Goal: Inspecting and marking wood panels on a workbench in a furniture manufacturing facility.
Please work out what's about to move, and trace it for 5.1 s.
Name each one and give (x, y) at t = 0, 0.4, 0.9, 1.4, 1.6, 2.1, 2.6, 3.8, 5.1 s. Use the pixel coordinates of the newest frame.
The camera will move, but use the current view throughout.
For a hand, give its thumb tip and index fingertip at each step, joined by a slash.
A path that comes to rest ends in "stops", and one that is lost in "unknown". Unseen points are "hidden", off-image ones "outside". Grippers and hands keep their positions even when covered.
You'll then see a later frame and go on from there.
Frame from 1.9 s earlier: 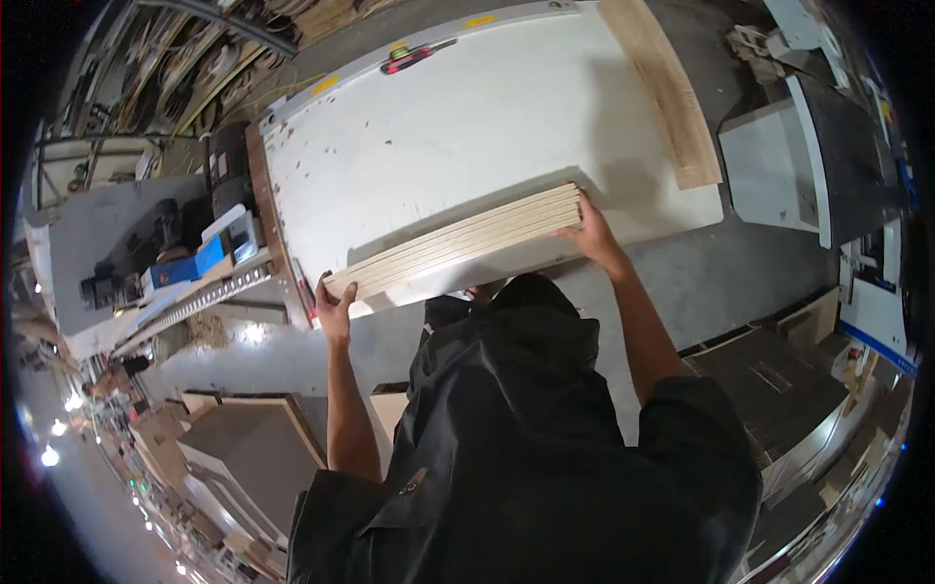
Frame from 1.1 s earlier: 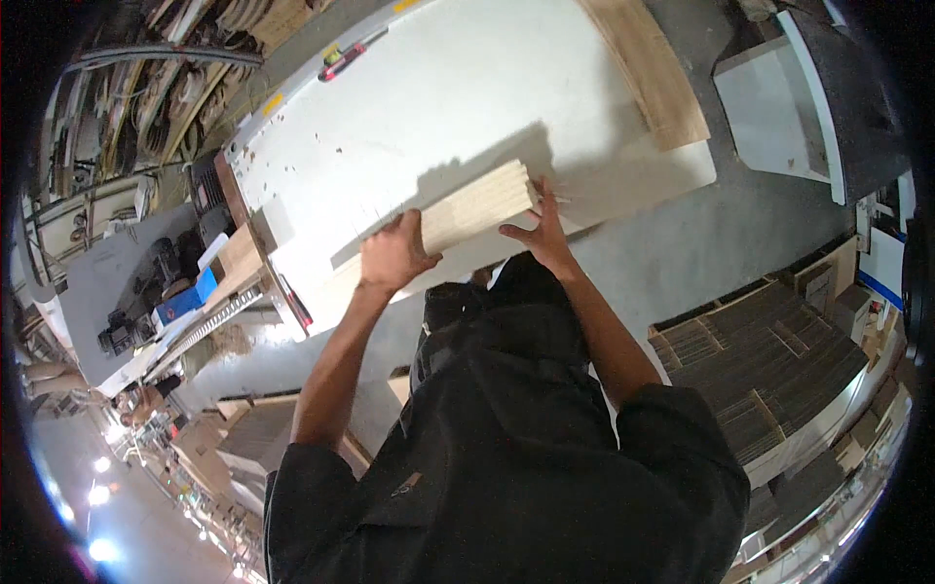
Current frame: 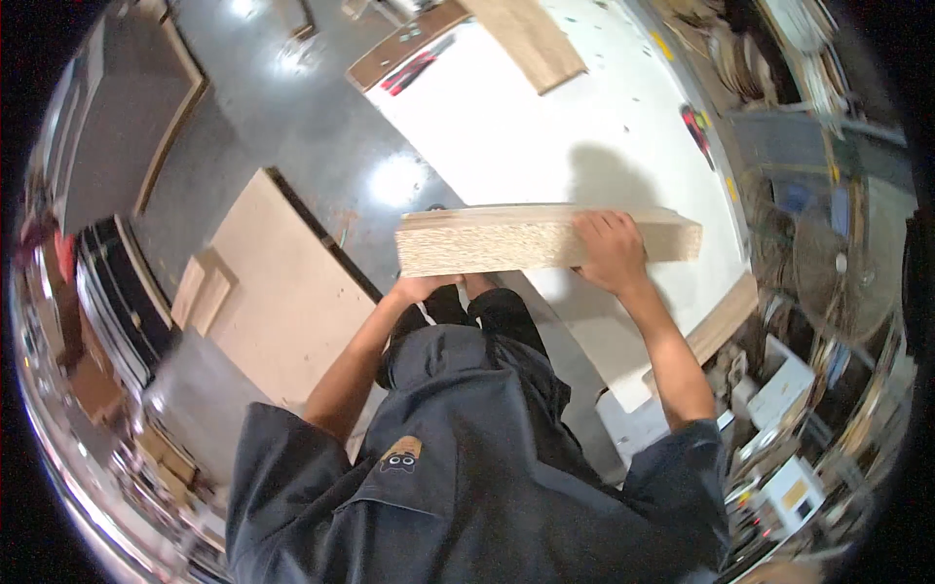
stack of wood-grain panels: (548, 238) (547, 239) (544, 235) (534, 234) (521, 237) (503, 237) (492, 228) (488, 232) (490, 224)
red utility knife: (413, 67) (413, 67) (413, 67) (425, 75) (430, 78) (433, 264) (449, 253) (445, 235) (447, 222)
left hand: (457, 279)/(447, 241) (442, 285)/(437, 212) (442, 267)/(445, 224) (429, 83)/(415, 65) (427, 88)/(417, 86) (431, 266)/(436, 249) (446, 262)/(453, 241) (443, 245)/(449, 226) (443, 232)/(451, 214)
right hand: (570, 258)/(574, 219) (594, 254)/(586, 225) (482, 270)/(487, 218) (489, 248)/(485, 227) (482, 254)/(488, 222) (489, 251)/(491, 212) (489, 249)/(492, 206) (491, 249)/(484, 209) (493, 247)/(490, 204)

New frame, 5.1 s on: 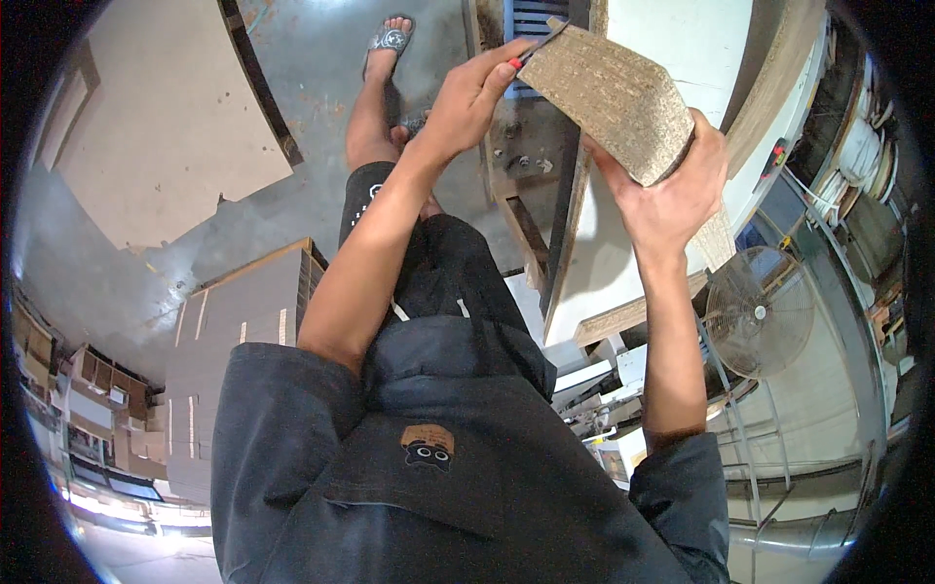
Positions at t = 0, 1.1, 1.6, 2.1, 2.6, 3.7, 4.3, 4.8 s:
stack of wood-grain panels: (640, 123) (630, 129) (673, 182) (662, 189) (628, 169) (200, 255) (31, 287) hidden
red utility knife: (529, 53) (532, 33) outside outside outside outside outside hidden
left hand: (513, 63)/(532, 44) (518, 45)/(529, 26) outside outside (528, 29)/(495, 66) (98, 372)/(77, 289) (44, 363)/(41, 327) unknown
right hand: (605, 149)/(679, 108) (600, 144)/(664, 105) (597, 151)/(638, 112) (628, 203)/(686, 170) (715, 229)/(694, 217) (678, 200)/(641, 137) unknown

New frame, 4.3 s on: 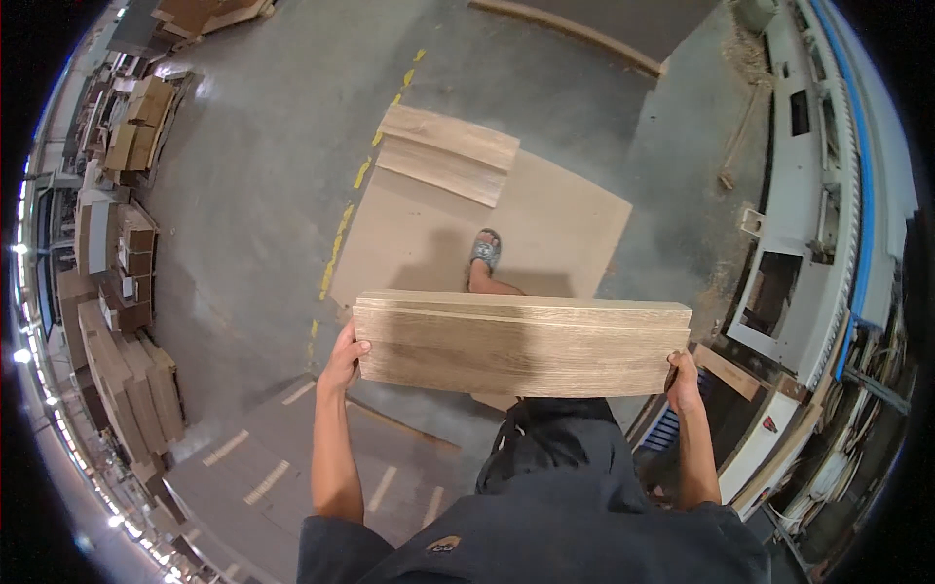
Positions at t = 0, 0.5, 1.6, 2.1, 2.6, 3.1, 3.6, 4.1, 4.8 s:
stack of wood-grain panels: (520, 345) (402, 199) (445, 176) (447, 170) (445, 168) (450, 169) (438, 167) (436, 169) (477, 173)
left hand: (367, 342)/(376, 306) (312, 200)/(319, 199) (380, 170)/(380, 184) (377, 160)/(389, 168) (375, 154)/(388, 159) (373, 151)/(371, 156) (380, 154)/(381, 159) (379, 153)/(381, 159) (368, 194)/(369, 193)
right hand: (675, 347)/(666, 343) (538, 243)/(541, 241) (496, 219)/(494, 230) (493, 205)/(487, 205) (498, 196)/(492, 194) (508, 190)/(524, 204) (504, 191)/(512, 203) (503, 191)/(505, 201) (467, 301)/(465, 311)

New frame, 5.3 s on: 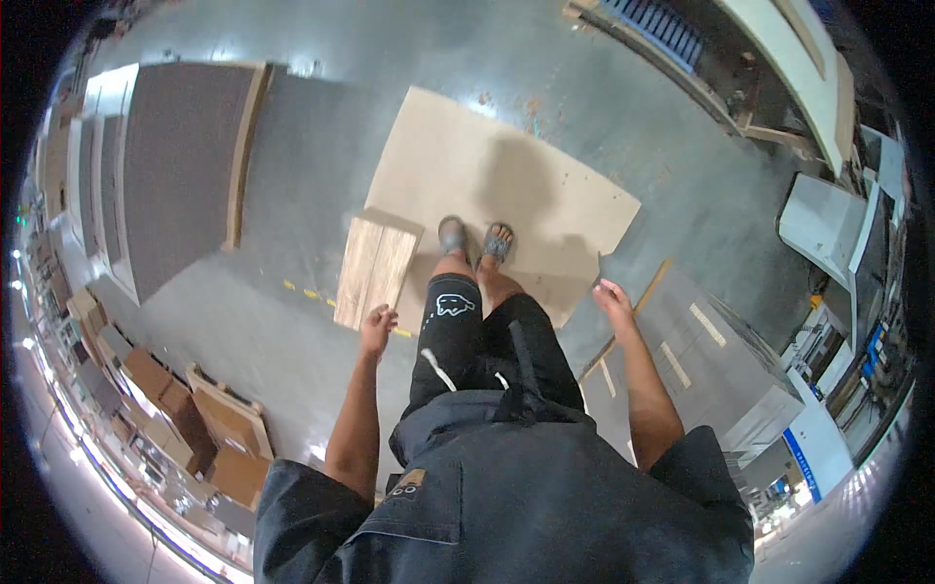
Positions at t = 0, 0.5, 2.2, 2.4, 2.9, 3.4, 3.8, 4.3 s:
stack of wood-grain panels: hidden outside outside outside (775, 17) (768, 24) (781, 33) (774, 19)
wood-grain panel: hidden hidden hidden hidden hidden outside (780, 26) hidden
left hand: (388, 308)/(389, 304) (452, 124)/(452, 124) outside outside (769, 17)/(766, 8) outside (764, 8)/outside outside
right hand: (596, 289)/(598, 282) (630, 269)/(635, 264) (738, 159)/(738, 161) (780, 75)/(781, 77) (784, 50)/(785, 42) (776, 47)/(780, 41) (779, 34)/(791, 22) (809, 81)/(821, 76)

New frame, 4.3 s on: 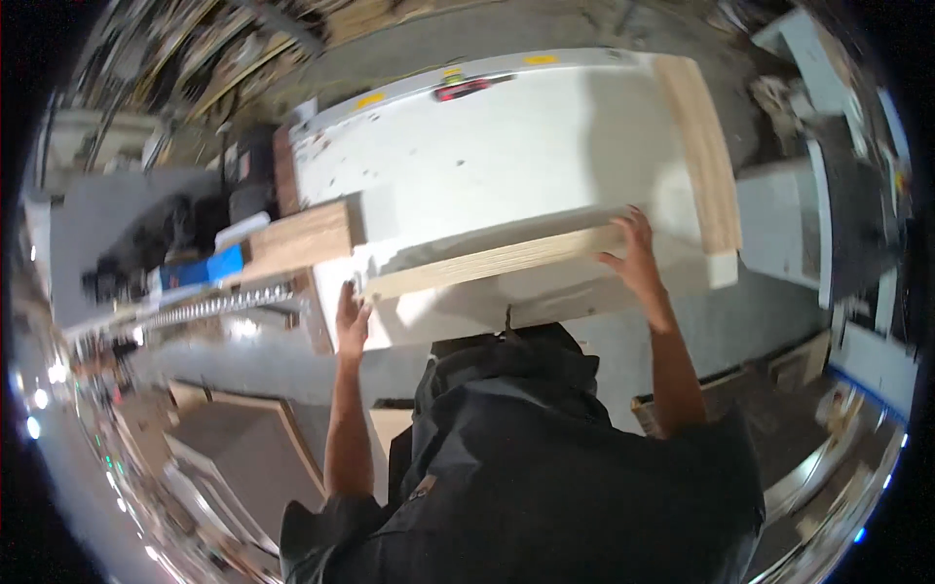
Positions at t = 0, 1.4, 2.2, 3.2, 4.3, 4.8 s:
stack of wood-grain panels: (489, 263) (507, 264) (510, 254) (507, 255) (503, 262) (493, 265)
wood-grain panel: (289, 244) (317, 240) (509, 245) hidden hidden hidden
left hand: (369, 305)/(351, 282) (337, 222)/(332, 216) (512, 263)/(509, 236) (373, 284)/(356, 269) (360, 293)/(358, 277) (353, 282)/(348, 270)
right hand: (600, 253)/(615, 218) (528, 272)/(528, 245) (517, 257)/(524, 214) (590, 241)/(612, 197) (634, 234)/(625, 213) (554, 279)/(575, 214)

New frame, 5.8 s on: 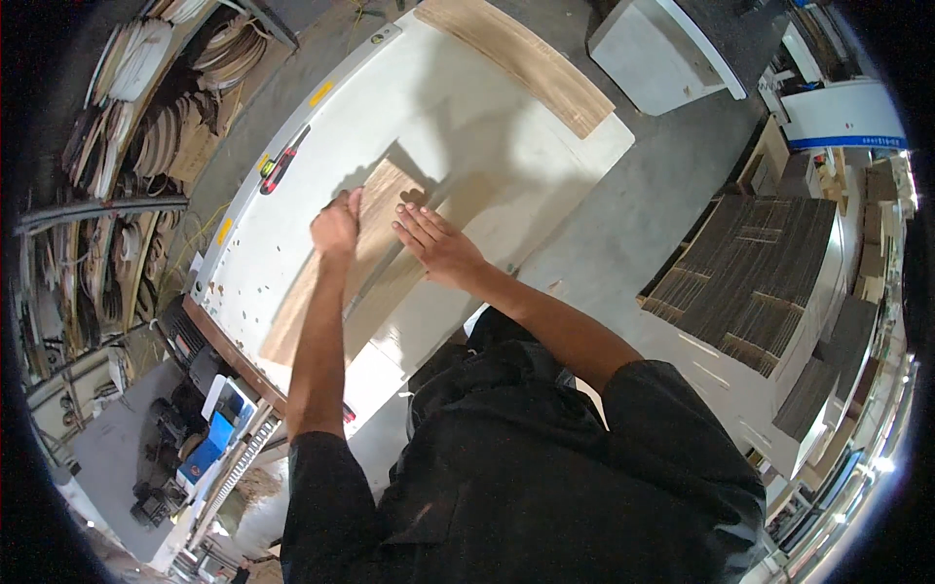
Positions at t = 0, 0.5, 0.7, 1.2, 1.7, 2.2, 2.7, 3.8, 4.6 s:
wood-grain panel: (339, 263) (421, 250) hidden hidden hidden hidden hidden hidden hidden
wood-grain panel: hidden hidden hidden hidden hidden hidden hidden (250, 398) (332, 253)
left hand: (358, 190)/(347, 202) (359, 308)/(346, 301) (317, 358)/(293, 368) (321, 363)/(310, 362) (321, 363)/(312, 360) (324, 365)/(314, 359) (338, 367)/(326, 365) (238, 352)/(237, 347) (380, 176)/(376, 175)
right hand: (423, 270)/(396, 224) (441, 238)/(441, 187) (474, 228)/(487, 173) (479, 225)/(485, 175) (478, 220)/(485, 171) (462, 212)/(479, 157) (485, 178)/(486, 153) (400, 275)/(385, 260) (415, 289)/(385, 256)

